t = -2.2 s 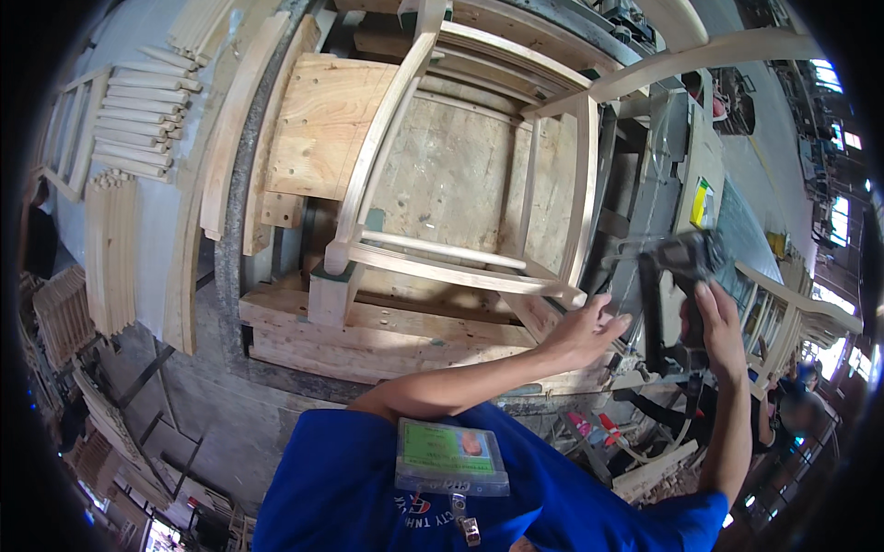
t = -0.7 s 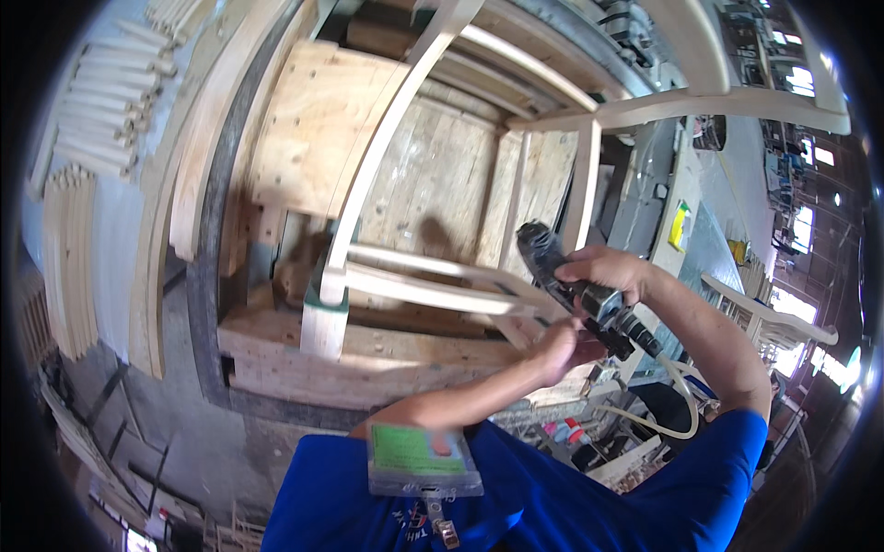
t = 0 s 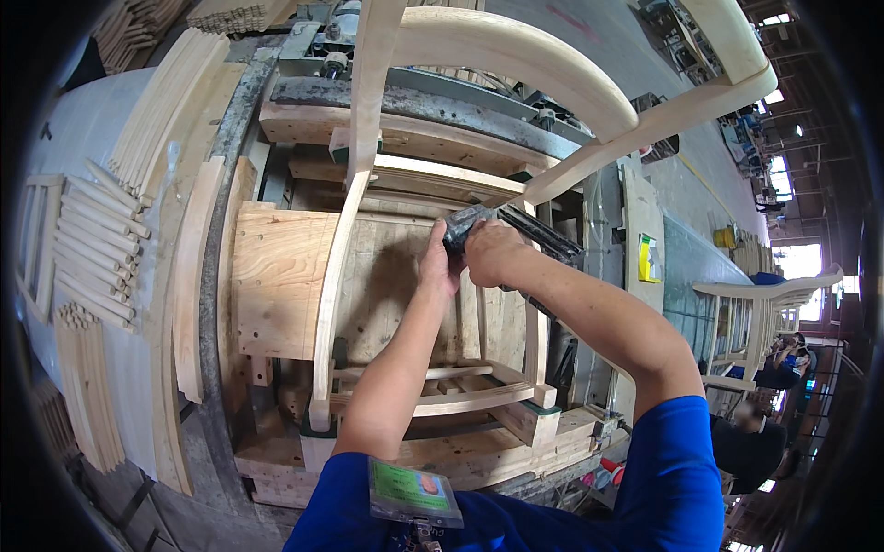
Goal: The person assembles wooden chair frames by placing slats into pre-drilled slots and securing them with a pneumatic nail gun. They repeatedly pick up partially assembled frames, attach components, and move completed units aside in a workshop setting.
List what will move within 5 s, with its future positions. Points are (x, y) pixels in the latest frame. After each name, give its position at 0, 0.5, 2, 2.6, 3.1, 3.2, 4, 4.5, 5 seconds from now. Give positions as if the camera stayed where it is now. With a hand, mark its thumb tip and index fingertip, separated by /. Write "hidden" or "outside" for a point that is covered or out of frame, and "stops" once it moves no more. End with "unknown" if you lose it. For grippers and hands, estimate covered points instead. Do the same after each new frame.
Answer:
pneumatic nail gun: (500, 232) (505, 232) (450, 221) (395, 375) (396, 383) (398, 382) (387, 259) (370, 262) (422, 273)
left hand: (440, 215)/(455, 219) (445, 212)/(458, 216) (369, 233)/(405, 229) (380, 400)/(388, 400) (378, 407)/(386, 409) (383, 406)/(391, 406) (357, 218)/(336, 212) (356, 214)/(336, 212) (362, 214)/(344, 208)
right hand: (478, 263)/(484, 240) (482, 263)/(493, 231) (466, 268)/(427, 236) (408, 341)/(385, 353) (406, 346)/(385, 361) (410, 348)/(389, 362) (382, 247)/(379, 264) (366, 243)/(361, 258) (429, 251)/(407, 264)

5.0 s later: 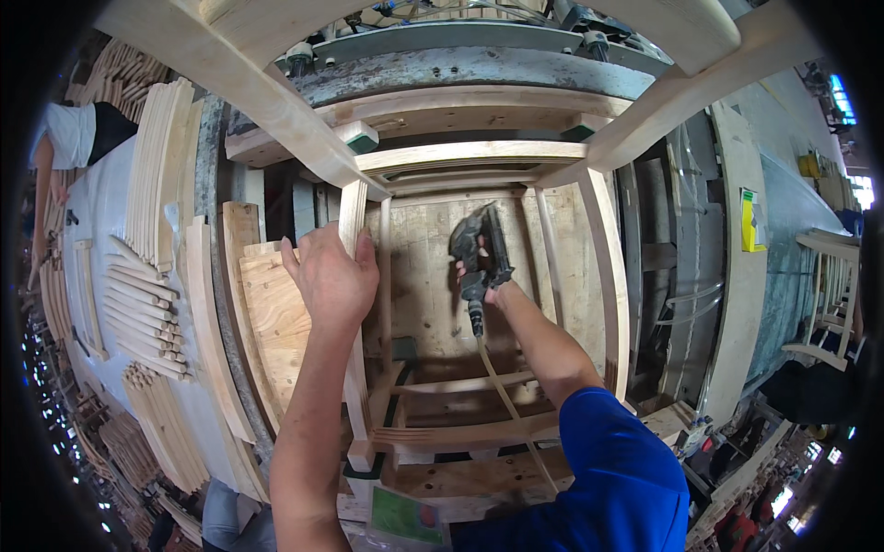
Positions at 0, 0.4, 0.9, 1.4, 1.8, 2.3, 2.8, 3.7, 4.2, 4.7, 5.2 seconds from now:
pneumatic nail gun: (478, 258) (502, 243) (475, 271) (419, 339) (416, 345) (453, 315) (497, 320) (517, 368) (795, 483) (768, 406) (777, 424)
left hand: (364, 235)/(343, 232) (353, 241)/(334, 240) (358, 237)/(337, 239) (358, 236)/(335, 235) (357, 237)/(334, 232) (357, 234)/(335, 227) (355, 239)/(339, 240) (363, 256)/(322, 224) (376, 329)/(324, 300) (341, 354)/(292, 316) (374, 337)/(328, 299)
right hand: (481, 232)/(458, 252) (506, 216)/(486, 236) (483, 250)/(499, 252) (413, 327)/(413, 305) (409, 335)/(405, 308) (461, 315)/(461, 304) (521, 326)/(517, 322) (574, 287)/(531, 255) (774, 432)/(795, 405) (724, 380)/(736, 368) (735, 394)/(742, 385)

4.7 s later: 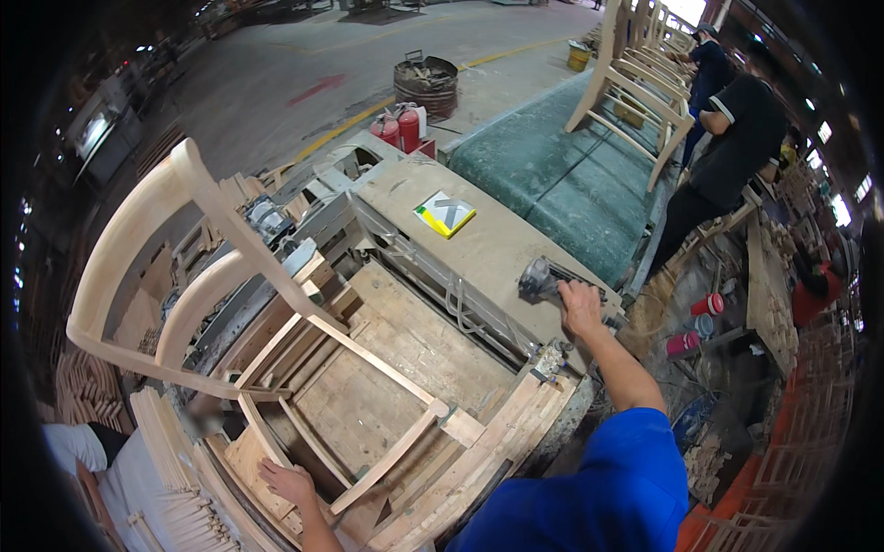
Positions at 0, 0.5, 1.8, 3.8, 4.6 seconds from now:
pneumatic nail gun: (564, 287) (560, 292) (597, 316) hidden hidden
wooden chair frame: (304, 366) (304, 366) (286, 287) hidden hidden
left hand: (294, 469)/(257, 457) (306, 454)/(270, 443) (255, 466)/(238, 452) unknown
right hand: (564, 303)/(560, 286) (563, 305)/(567, 292) (434, 336)/(439, 333) unknown

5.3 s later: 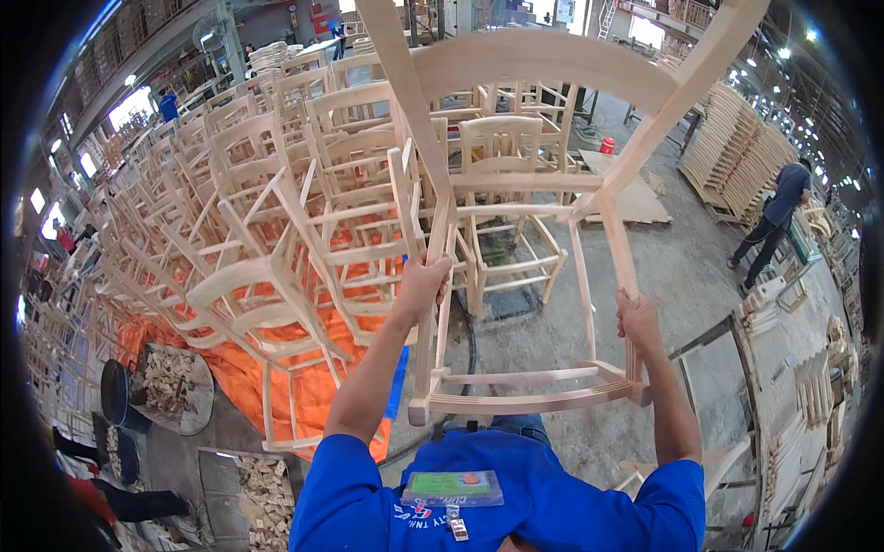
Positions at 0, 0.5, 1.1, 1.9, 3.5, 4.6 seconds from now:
wooden chair frame: (532, 228) (487, 212) (473, 209) (475, 219) (453, 248) hidden
wooden chair frame: outside outside outside outside outside (669, 541)
left hand: (450, 263)/(447, 262) (446, 221)/(435, 222) (448, 210)/(440, 217) (446, 223)/(434, 219) (500, 374)/(499, 386) (734, 503)/(720, 497)
right hand: (619, 292)/(619, 303) (545, 244)/(548, 251) (524, 226)/(528, 232) (524, 232)/(533, 230) (524, 232)/(518, 226) (473, 487)/(471, 486)

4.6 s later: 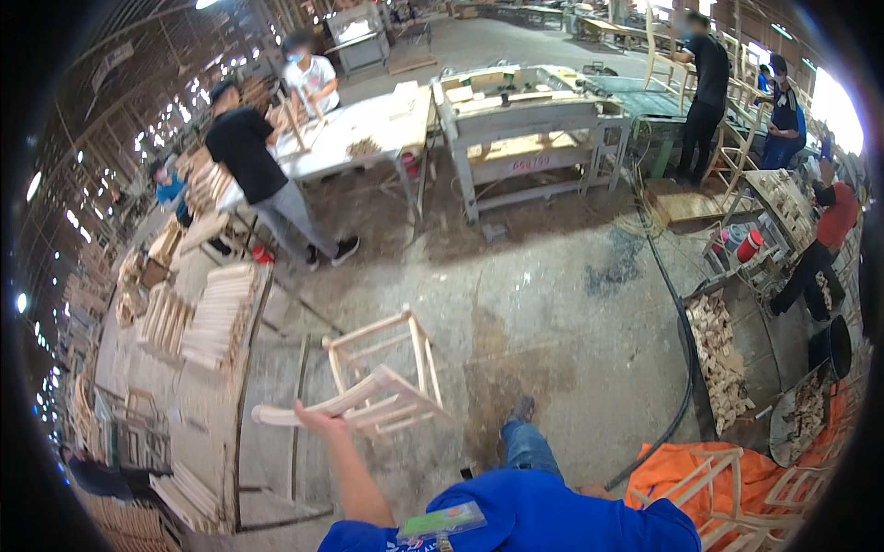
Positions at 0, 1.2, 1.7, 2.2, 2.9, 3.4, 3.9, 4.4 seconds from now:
wooden chair frame: (376, 386) (601, 78) (587, 46) (558, 43) (506, 26) (493, 37) (494, 57) (491, 82)
left hand: (289, 395)/(301, 399) outside (528, 29)/(549, 42) (503, 4)/(513, 13) (467, 22)/(471, 29) (470, 50)/(468, 53) (473, 61)/(470, 65) (469, 90)/(468, 92)
right hand: (576, 489)/(576, 489) (664, 206)/(668, 208) (630, 84)/(633, 84) (634, 15)/(632, 19) (540, 21)/(541, 24) (527, 50)/(528, 51) (527, 61)/(528, 64) (519, 85)/(520, 87)

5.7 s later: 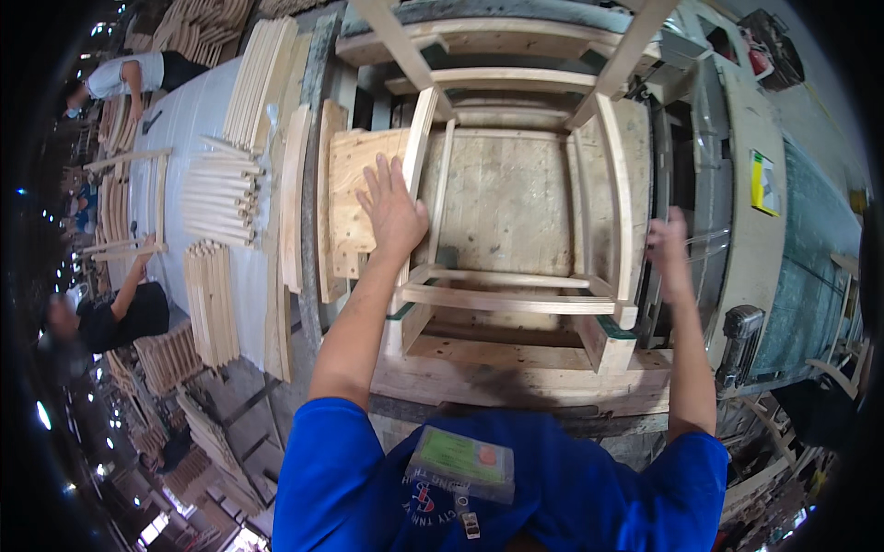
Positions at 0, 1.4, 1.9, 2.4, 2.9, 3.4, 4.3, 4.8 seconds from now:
wooden chair frame: (511, 166) (525, 165) (525, 165) (525, 165) (525, 165) (525, 165) (523, 157) (526, 151)
black rubber mallet: (567, 411) (567, 411) (567, 411) (567, 411) (567, 411) (511, 405) (707, 384) (706, 339)
right hand: (664, 228)/(661, 214) (662, 272)/(669, 251) (707, 381)/(711, 389) (708, 382)/(714, 390) (695, 389)/(712, 382) (572, 425)/(584, 411) (676, 458)/(661, 452) (683, 394)/(658, 402)

